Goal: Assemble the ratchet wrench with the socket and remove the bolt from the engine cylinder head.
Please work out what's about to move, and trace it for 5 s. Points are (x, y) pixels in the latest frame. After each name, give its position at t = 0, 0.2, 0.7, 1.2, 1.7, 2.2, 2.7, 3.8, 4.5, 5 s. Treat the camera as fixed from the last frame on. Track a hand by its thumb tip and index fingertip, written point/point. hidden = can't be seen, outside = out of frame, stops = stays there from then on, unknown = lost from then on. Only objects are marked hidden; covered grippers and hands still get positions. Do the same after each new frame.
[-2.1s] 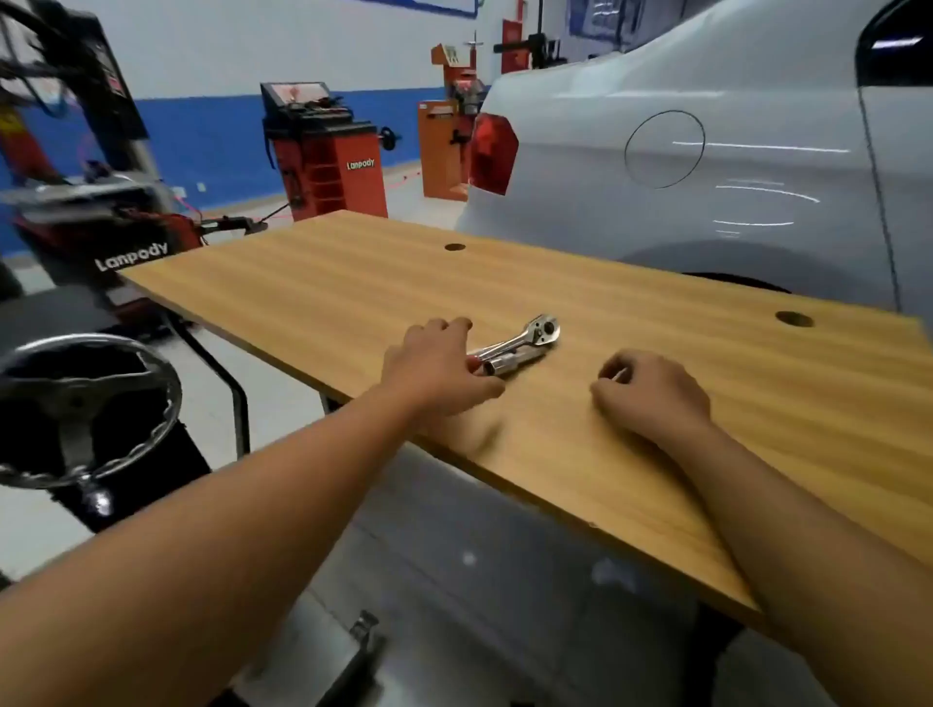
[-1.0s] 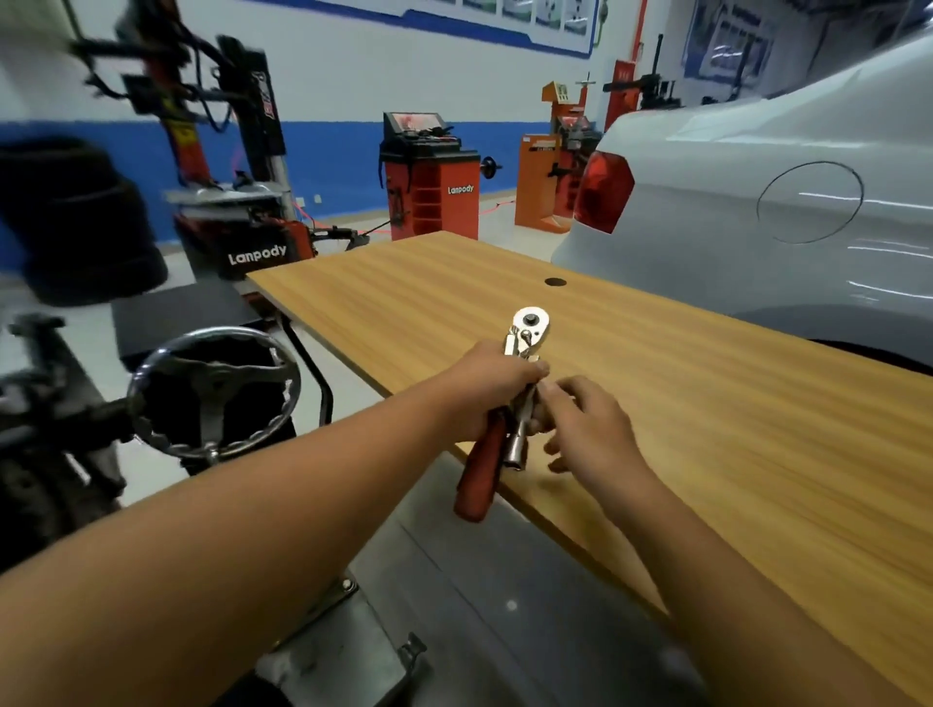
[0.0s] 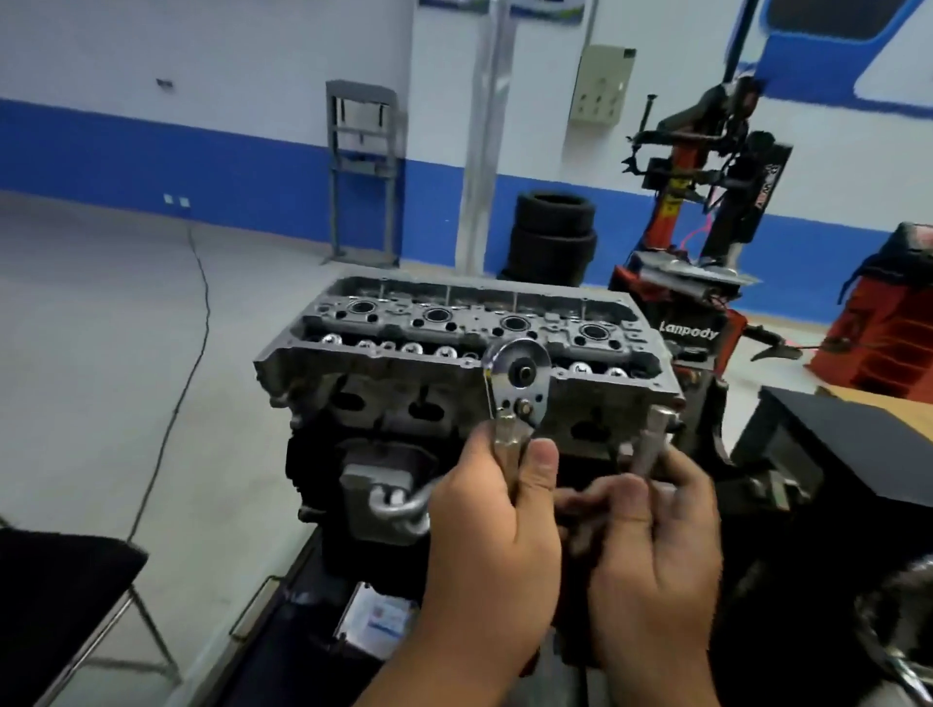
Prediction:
red-handled ratchet wrench: (518, 415) (570, 467) (642, 539) (648, 528) (658, 530) (578, 548) (599, 677) (517, 552) (526, 624) (607, 702)
chrome extension bar: (646, 455) (696, 441) (768, 527) (800, 530) (769, 539) (729, 537) (738, 551) (659, 625) (674, 610) (721, 560)
long steel bit socket: (507, 445) (539, 488) (620, 572) (641, 588) (646, 599) (623, 611) (644, 624) (547, 508) (611, 450) (863, 572)
left hand: (551, 441)/(552, 452) (580, 478)/(573, 496) (662, 605)/(630, 513) (681, 599)/(637, 604) (699, 609)/(632, 609) (536, 514)/(593, 556) (670, 563)/(645, 581) (532, 465)/(526, 470) (477, 458)/(542, 516) (548, 510)/(597, 605)
right hand: (631, 472)/(638, 442) (750, 382)/(690, 415) (855, 473)/(807, 474) (873, 457)/(826, 476) (824, 463)/(785, 478) (787, 464)/(739, 491) (781, 470)/(747, 500) (597, 574)/(580, 567) (634, 490)/(623, 525) (913, 537)/(819, 557)

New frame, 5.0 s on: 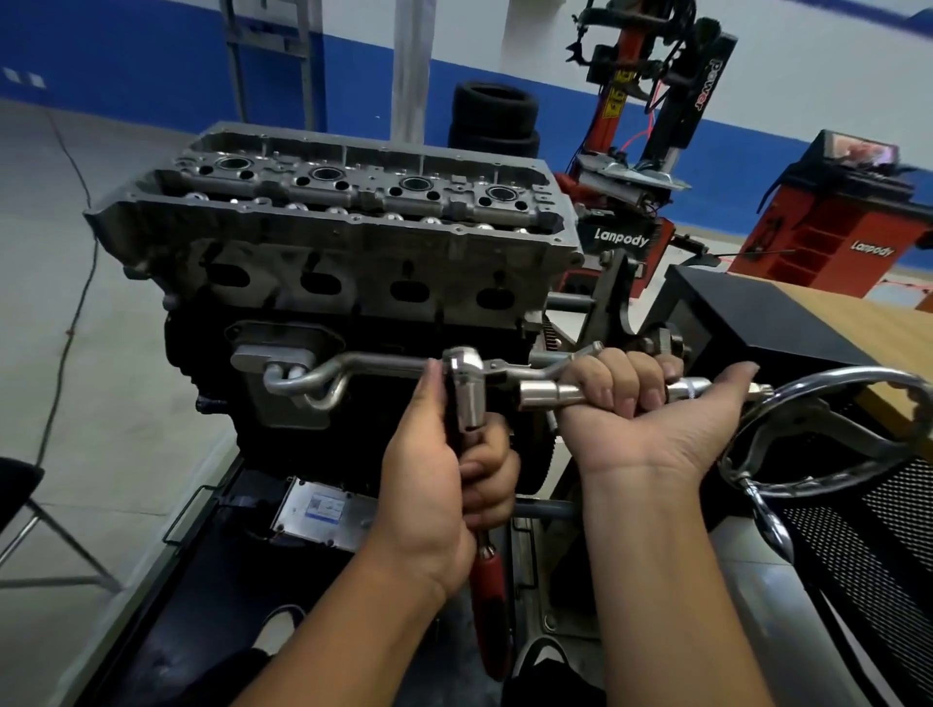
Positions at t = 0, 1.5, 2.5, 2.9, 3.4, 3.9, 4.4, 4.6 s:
red-handled ratchet wrench: (481, 510) (616, 457) outside outside outside outside outside outside
chrome extension bar: (598, 392) (594, 337) outside (607, 48) (586, 27) (606, 4) (578, 27) (585, 31)
long steel bit socket: (714, 389) (591, 231) (580, 132) (574, 162) (564, 117) (558, 132) (553, 146) (558, 140)
left hand: (435, 356)/(478, 435) (660, 430)/(659, 411) (599, 37)/(624, 24) (604, 97)/(623, 82) (631, 5)/outside outside outside outside
right hand: (759, 358)/(679, 379) (615, 259)/(533, 328) outside outside outside outside outside outside

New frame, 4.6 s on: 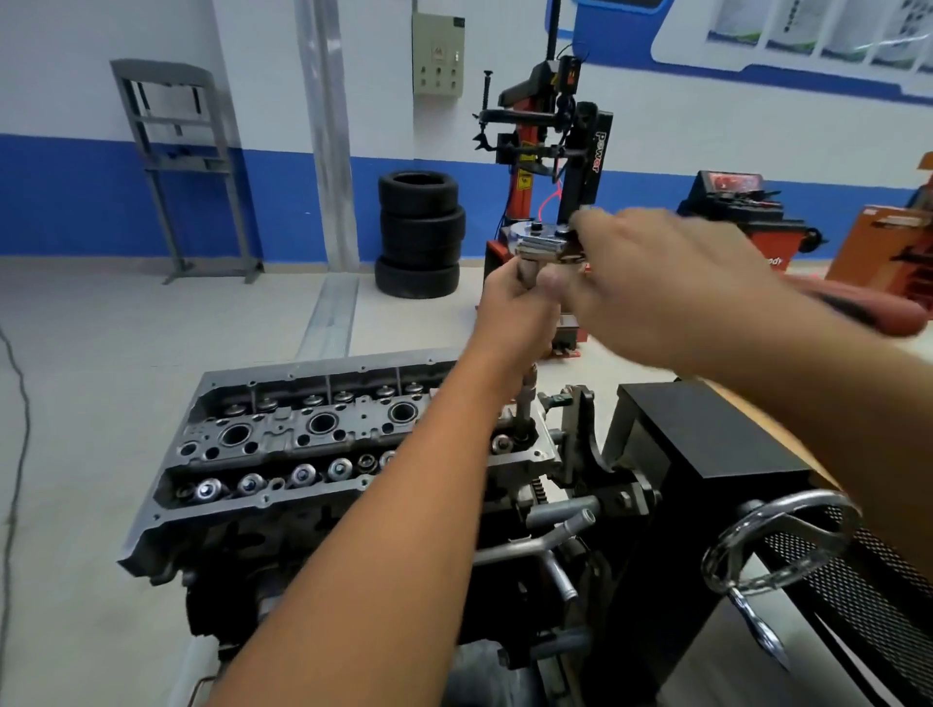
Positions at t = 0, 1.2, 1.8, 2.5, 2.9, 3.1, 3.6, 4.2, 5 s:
red-handled ratchet wrench: (707, 274) (740, 321) (732, 288) (768, 305) (814, 246) (750, 401) (725, 415) (717, 424) (717, 424)
chrome extension bar: (528, 313) (551, 315) (533, 332) (558, 331) (520, 315) (520, 310) (529, 310) (521, 311) (542, 301)
long steel bit socket: (525, 396) (539, 404) (536, 405) (547, 407) (531, 408) (535, 402) (543, 401) (528, 403) (529, 389)
left hand: (565, 282)/(566, 289) (559, 336)/(576, 306) (541, 342)/(559, 329) (550, 340)/(579, 316) (532, 342)/(521, 346) (540, 331)/(542, 300) (556, 329)/(547, 322) (536, 341)/(534, 343) (514, 368)/(538, 353)
right hand: (537, 259)/(587, 254) (630, 322)/(639, 300) (601, 314)/(603, 294) (567, 259)/(603, 292) (641, 158)/(640, 207) (668, 354)/(679, 359) (685, 408)/(687, 393) (520, 334)/(527, 324) (544, 329)/(523, 344)

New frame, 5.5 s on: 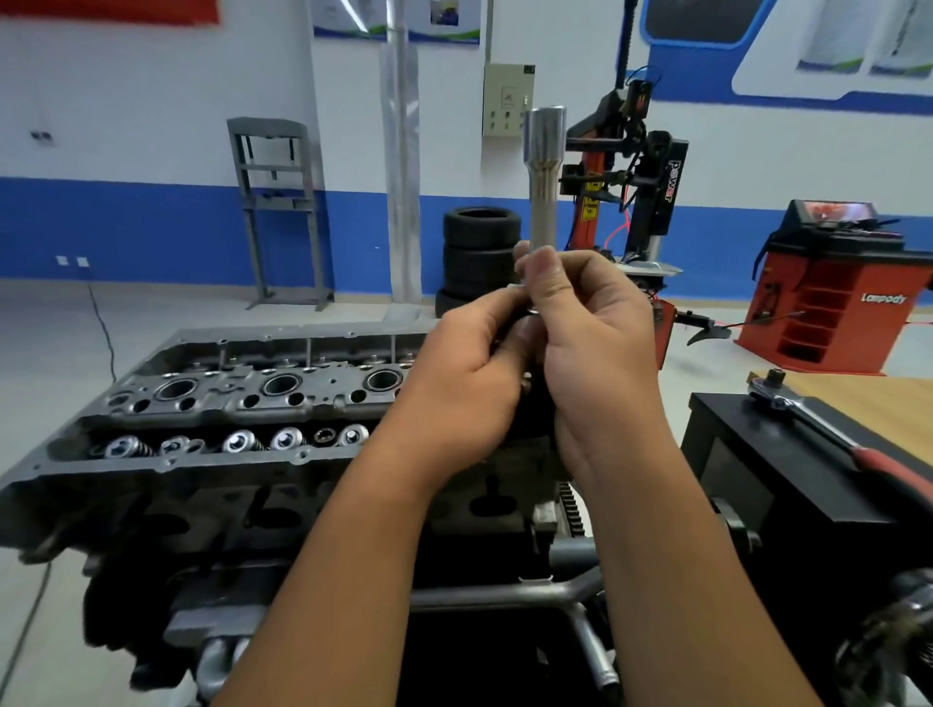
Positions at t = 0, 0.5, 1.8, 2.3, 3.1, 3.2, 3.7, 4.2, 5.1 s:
chrome extension bar: (542, 211) (541, 211) (554, 208) (554, 207) (554, 205) (550, 204) (564, 201) (552, 199) (574, 195)
long steel bit socket: (535, 343) (539, 337) hidden (543, 327) (540, 326) (540, 326) (541, 324) (542, 321) (549, 325)
left hand: (539, 321)/(566, 299) (544, 322)/(566, 299) (554, 333)/(567, 307) stops
right hand: (533, 251)/(517, 276) (560, 245)/(516, 276) (551, 261)/(521, 279) (549, 258)/(523, 271) (548, 263)/(534, 283) (562, 256)/(523, 287) (553, 263)/(530, 277) (551, 266)/(529, 285) (556, 258)/(534, 277)

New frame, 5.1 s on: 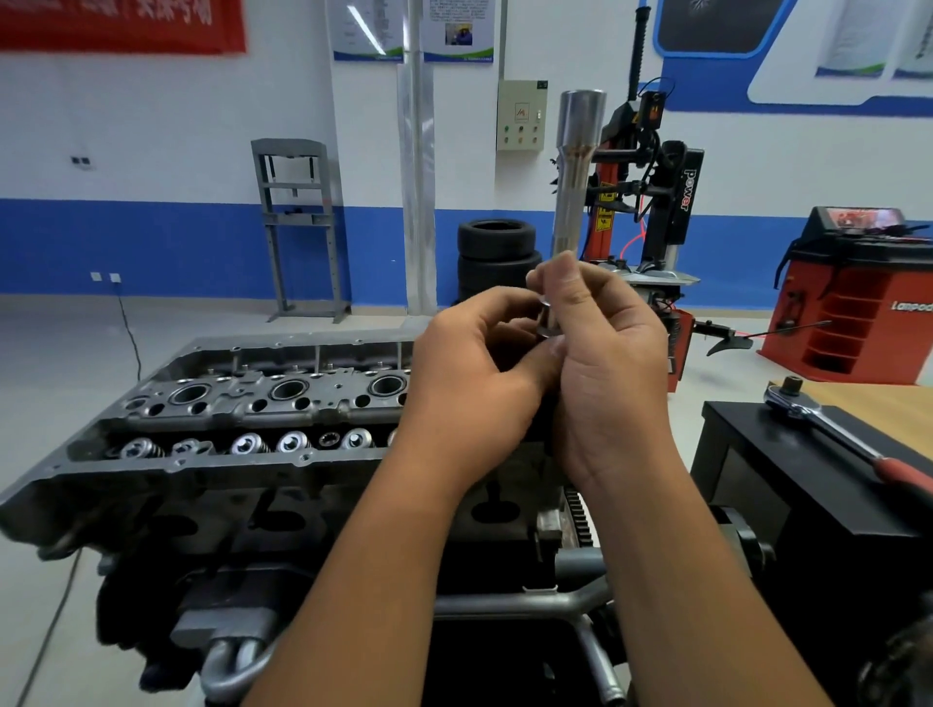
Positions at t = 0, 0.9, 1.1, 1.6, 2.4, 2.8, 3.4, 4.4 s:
chrome extension bar: (570, 201) (561, 200) (557, 197) (561, 196) (581, 194) (566, 193) (582, 193) (550, 190)
left hand: (558, 342)/(562, 315) (548, 338)/(563, 311) (552, 346)/(559, 314) (562, 351)/(558, 321) (555, 356)/(567, 318) (552, 369)/(568, 319) (563, 361)/(557, 328) (550, 355)/(567, 312)
right hand: (552, 263)/(532, 283) (544, 271)/(540, 290) (563, 266)/(531, 293) (543, 265)/(542, 293) (575, 256)/(544, 286) (568, 263)/(531, 278) (558, 255)/(550, 289) (563, 259)/(525, 291)

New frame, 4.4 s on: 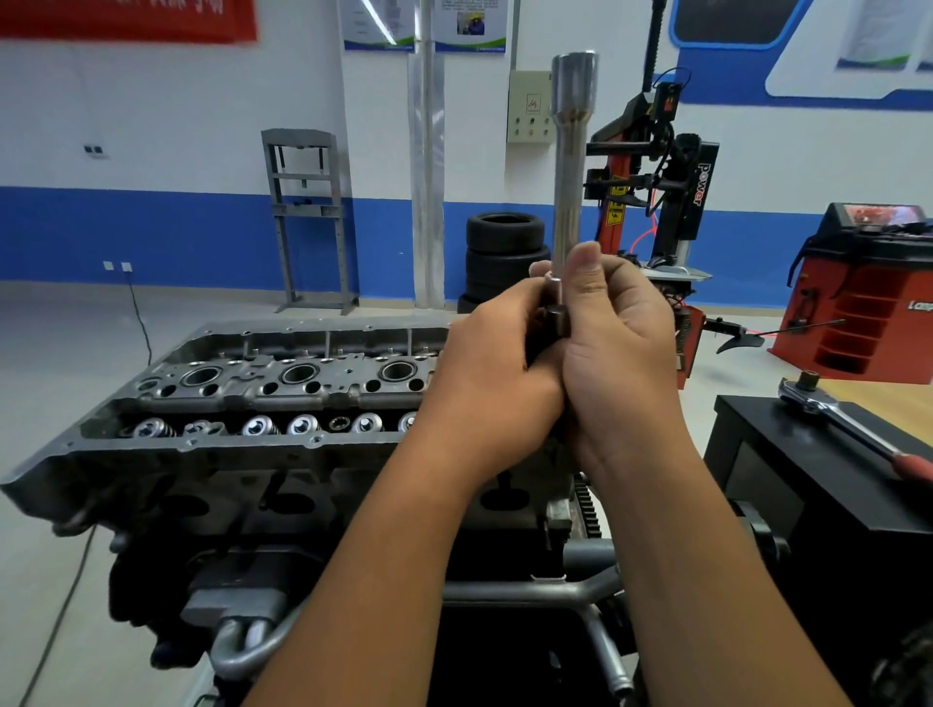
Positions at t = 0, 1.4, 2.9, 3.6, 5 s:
chrome extension bar: (569, 171) (588, 174) (573, 167) (566, 173) (603, 170)
left hand: (564, 341)/(583, 298) (577, 348)/(586, 316) (561, 315)/(586, 303) (562, 316)/(579, 297) (578, 327)/(581, 319)
right hand: (582, 241)/(540, 276) (569, 245)/(547, 275) (592, 241)/(538, 279) (564, 256)/(547, 276) (573, 242)/(556, 273)

